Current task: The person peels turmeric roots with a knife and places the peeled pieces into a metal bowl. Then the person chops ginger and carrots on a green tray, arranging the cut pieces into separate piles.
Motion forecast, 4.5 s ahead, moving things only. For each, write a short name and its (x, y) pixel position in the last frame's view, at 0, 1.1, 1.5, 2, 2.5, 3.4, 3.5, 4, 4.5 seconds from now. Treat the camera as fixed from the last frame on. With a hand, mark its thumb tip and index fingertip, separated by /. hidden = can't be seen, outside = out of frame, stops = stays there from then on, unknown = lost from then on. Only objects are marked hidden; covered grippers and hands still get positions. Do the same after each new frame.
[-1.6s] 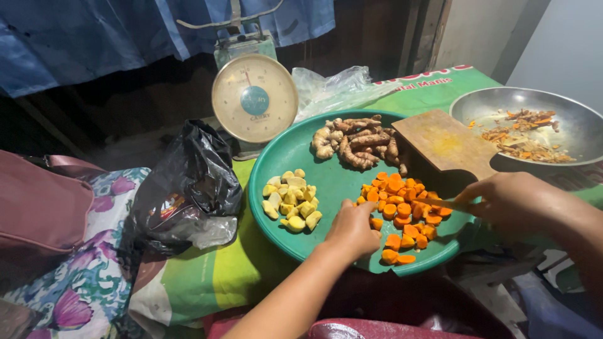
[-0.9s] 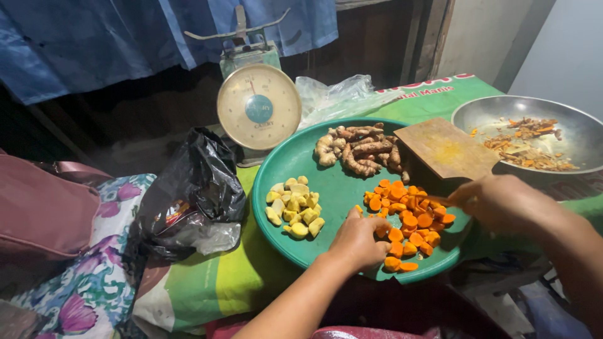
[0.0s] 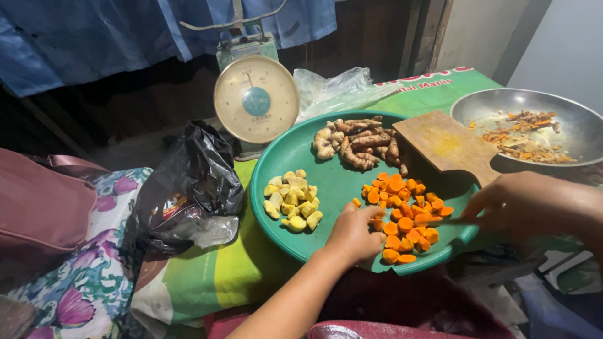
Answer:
small kitchen knife: (452, 221) (384, 218) (355, 215) (364, 218) (351, 226) (324, 227) (322, 226) (315, 222) (318, 228)
pile of orange turmeric slices: (402, 217) (369, 219) stops
left hand: (381, 237)/(381, 211) (298, 221)/(298, 214) (300, 203)/(297, 196) (311, 212)/(299, 204) (311, 215)/(304, 209) (312, 211)/(300, 207) (311, 212)/(300, 207) (309, 213)/(300, 209) (314, 214)/(301, 208)
right hand: (480, 228)/(462, 225) (391, 238)/(378, 215) (375, 221)/(360, 211) (379, 231)/(371, 220) (365, 242)/(352, 218) (360, 263)/(327, 218) (358, 263)/(327, 219) (347, 254)/(320, 217) (348, 259)/(325, 221)

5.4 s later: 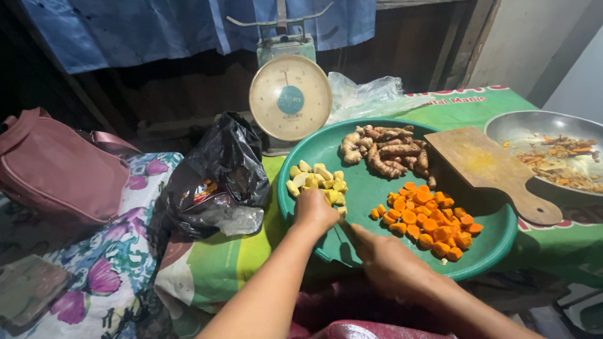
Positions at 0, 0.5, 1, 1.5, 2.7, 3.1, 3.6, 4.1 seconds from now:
small kitchen knife: (351, 235) (349, 241) (357, 237) (362, 227) (388, 212) (373, 219) (370, 223) (367, 219)
left hand: (335, 211)/(328, 204) (308, 198)/(310, 192) (324, 216)/(324, 208) (320, 171)/(322, 164) (328, 196)/(329, 190) (337, 220)/(329, 211) (331, 221)/(336, 214) (327, 217)/(332, 202)
right hand: (363, 251)/(350, 226) (357, 259)/(350, 235) (368, 261)/(365, 235) (365, 250)/(365, 223) (383, 217)/(388, 214) (378, 231)/(379, 225) (367, 234)/(370, 221) (369, 238)/(372, 231)

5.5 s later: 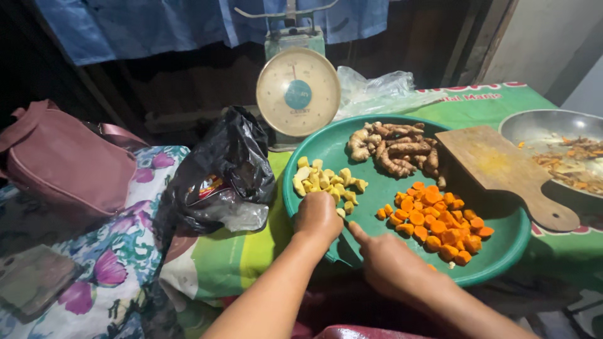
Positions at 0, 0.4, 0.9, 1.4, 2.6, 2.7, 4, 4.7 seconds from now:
small kitchen knife: (349, 227) (352, 236) (362, 235) (356, 228) (357, 236) (365, 232) (374, 217) (362, 230)
right hand: (375, 258)/(353, 221) (382, 270)/(357, 227) (371, 248)/(361, 230) (371, 249)/(366, 231) (387, 267)/(360, 228) (381, 250)/(365, 226) (385, 243)/(378, 218) (391, 263)/(366, 223)

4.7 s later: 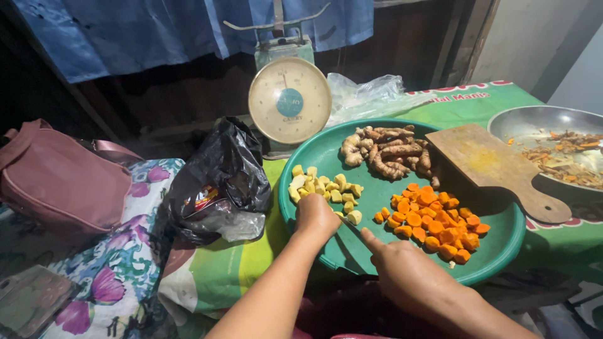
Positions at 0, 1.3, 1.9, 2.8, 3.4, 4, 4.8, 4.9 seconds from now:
small kitchen knife: (359, 234) (349, 229) (350, 228) (352, 227) (356, 225) (346, 224) (345, 224) (346, 229)
left hand: (333, 214)/(326, 210) (333, 221)/(326, 215) (326, 215)/(324, 210) (331, 221)/(330, 217) (331, 220)/(329, 216) (334, 225)/(332, 219) (341, 224)/(333, 219) (336, 223)/(329, 217)
right hand: (389, 265)/(363, 226) (381, 274)/(355, 222) (377, 265)/(361, 223) (378, 255)/(364, 225) (374, 253)/(362, 217) (369, 283)/(353, 218) (361, 249)/(350, 217) (370, 262)/(353, 223)

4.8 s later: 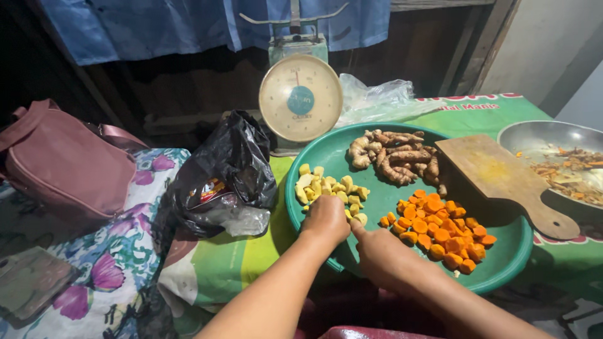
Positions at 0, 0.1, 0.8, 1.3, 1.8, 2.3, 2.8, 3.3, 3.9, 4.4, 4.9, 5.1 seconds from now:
small kitchen knife: (351, 225) (352, 230) (385, 219) (347, 226) (362, 221) (346, 242) (344, 220) (370, 192) (366, 204) (367, 198) stops
pile of peeled ginger pieces: (331, 188) (331, 188) (331, 188) (336, 198) (342, 199) (333, 194) (327, 190) (334, 191) stops
left hand: (346, 225)/(339, 219) (341, 223)/(335, 217) (319, 195)/(320, 181) (314, 206)/(320, 194) (324, 192)/(323, 183) (312, 165)/(312, 161) (289, 165)/(284, 159) (327, 199)/(325, 183) (328, 209)/(327, 203) (329, 194)/(320, 183) (329, 182)/(325, 178) (333, 181)/(334, 177)
right hand: (366, 251)/(356, 218) (375, 264)/(359, 224) (394, 243)/(385, 232) (351, 239)/(347, 229) (361, 237)/(360, 218) (356, 256)/(352, 248) (351, 228)/(350, 224) (377, 212)/(374, 207) (366, 211)/(360, 198) (374, 212)/(368, 199) (373, 209)/(371, 199) (373, 207)/(372, 198)

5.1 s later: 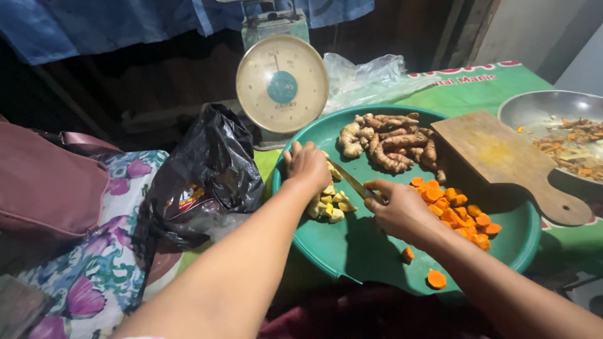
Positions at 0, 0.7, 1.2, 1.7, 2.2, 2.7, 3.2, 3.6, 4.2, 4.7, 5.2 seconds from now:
small kitchen knife: (361, 189) (365, 208) (351, 229) (359, 212) (342, 230) (337, 228) (333, 223) (333, 220) (333, 230) (343, 240) (340, 235)
pile of peeled ginger pieces: (329, 196) (329, 196) (329, 196) (316, 187) (322, 183) stops
left hand: (322, 172)/(322, 166) (326, 232)/(333, 225) (316, 231)/(320, 224) (318, 217)/(317, 210) (320, 211)/(315, 206) (325, 214)/(315, 210) (325, 214)/(316, 211) (326, 216)/(316, 209) (318, 211)/(314, 208) (319, 211)/(315, 199) (322, 211)/(320, 206)
right hand: (364, 200)/(364, 189) (370, 225)/(367, 218) (364, 237)/(357, 225) (367, 223)/(363, 214) (369, 264)/(345, 223) (364, 260)/(340, 221) (360, 260)/(338, 217) (345, 257)/(331, 218) (358, 262)/(338, 223) (372, 271)/(349, 231) (370, 262)/(348, 227)

